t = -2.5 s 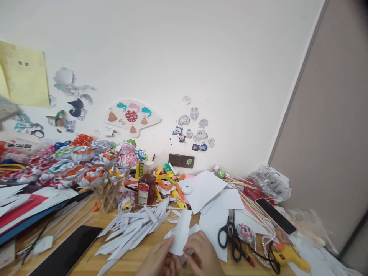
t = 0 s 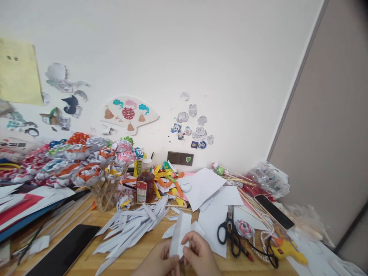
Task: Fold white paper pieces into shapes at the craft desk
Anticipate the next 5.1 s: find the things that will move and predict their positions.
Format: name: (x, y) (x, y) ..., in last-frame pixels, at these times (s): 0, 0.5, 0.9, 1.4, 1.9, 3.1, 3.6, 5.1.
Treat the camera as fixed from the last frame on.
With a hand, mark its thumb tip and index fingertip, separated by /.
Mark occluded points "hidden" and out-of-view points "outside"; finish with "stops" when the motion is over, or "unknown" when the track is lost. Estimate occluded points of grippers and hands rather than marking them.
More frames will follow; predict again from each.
folded white paper piece: (181, 235) (179, 247) (176, 251) (176, 255) (175, 260) (174, 263) (174, 261) (173, 260)
left hand: (187, 255)/(184, 260) (178, 237)/(180, 247) (182, 246)/(183, 247) (180, 239)/(181, 252) (175, 236)/(175, 245) (173, 238)/(175, 246) (176, 237)/(177, 248) (177, 237)/(178, 243)
right hand: (182, 248)/(184, 245) (185, 255)/(186, 245) (182, 254)/(179, 232) (184, 251)/(176, 237) (184, 255)/(175, 245) (184, 257)/(174, 248) (185, 257)/(175, 241) (184, 258)/(174, 244)

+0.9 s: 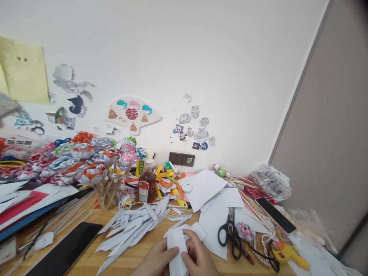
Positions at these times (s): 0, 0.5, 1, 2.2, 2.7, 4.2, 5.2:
folded white paper piece: (177, 251) (177, 255) (176, 260) (175, 263) (175, 261) (174, 260) (182, 250)
left hand: (183, 246)/(184, 248) (181, 239)/(182, 252) (176, 236)/(176, 245) (174, 238)/(176, 246) (177, 237)/(177, 248) (178, 237)/(179, 243) (179, 238)/(170, 246)
right hand: (183, 255)/(180, 233) (185, 251)/(178, 238) (184, 255)/(176, 246) (185, 258)/(175, 248) (185, 257)/(176, 241) (185, 258)/(175, 244) (189, 243)/(187, 230)

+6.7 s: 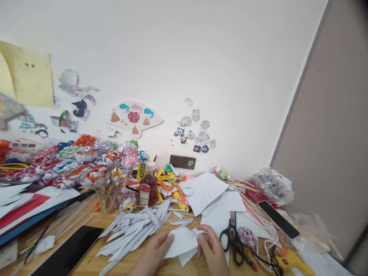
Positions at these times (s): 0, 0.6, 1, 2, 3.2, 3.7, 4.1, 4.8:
folded white paper piece: (182, 242) (182, 241) (182, 242) (182, 237) (179, 267) (177, 268) (175, 265) (176, 261)
left hand: (178, 233)/(175, 245) (177, 236)/(173, 249) (178, 238)/(170, 252) (184, 247)/(182, 254) (183, 248)/(174, 260) (183, 248)/(177, 261) (178, 237)/(173, 252) (179, 239)/(173, 247)
right hand: (200, 233)/(194, 232) (173, 273)/(171, 273) (172, 268)/(174, 270) (184, 256)/(184, 262) (188, 255)/(179, 254) (184, 257)/(179, 257) (185, 259)/(176, 248) (185, 260)/(179, 242)

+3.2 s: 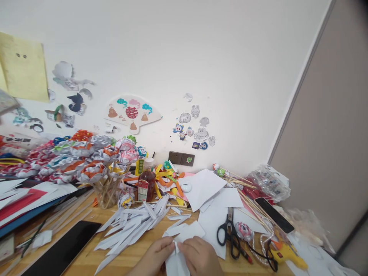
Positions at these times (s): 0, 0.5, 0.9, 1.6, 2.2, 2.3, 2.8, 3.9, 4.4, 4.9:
folded white paper piece: (177, 261) (174, 262) (173, 259) (173, 256) (182, 237) (182, 237) (181, 236) stops
left hand: (180, 242)/(172, 255) (180, 243)/(174, 255) (176, 233)/(170, 246) (176, 234)/(171, 241) (182, 246)/(175, 228) (181, 247)/(175, 229) (183, 247)/(178, 247) (181, 244)/(175, 234) (184, 247)/(180, 244) (182, 240)/(174, 250)
right hand: (185, 249)/(177, 248) (182, 251)/(176, 251) (182, 254)/(174, 243) (183, 254)/(177, 237) (189, 238)/(187, 227) (189, 238)/(187, 227) (187, 239)/(186, 232) (184, 256)/(181, 253) (184, 251)/(184, 253) (185, 249)/(185, 251)

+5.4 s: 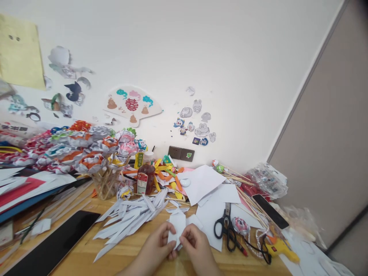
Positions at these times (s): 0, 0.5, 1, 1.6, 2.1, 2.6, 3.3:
folded white paper piece: (177, 228) (176, 229) (176, 229) (176, 228) (176, 224) (184, 231) (174, 251)
left hand: (180, 242)/(173, 235) (184, 243)/(175, 235) (184, 244)/(175, 235) (181, 247)/(173, 236) (178, 241)/(173, 234) (174, 249)/(175, 244) (178, 230)/(173, 239)
right hand: (182, 239)/(182, 241) (182, 242)/(181, 241) (181, 241)/(180, 240) (182, 240)/(181, 235) (181, 237)/(183, 228) (195, 221)/(193, 221) (183, 237)/(180, 239)

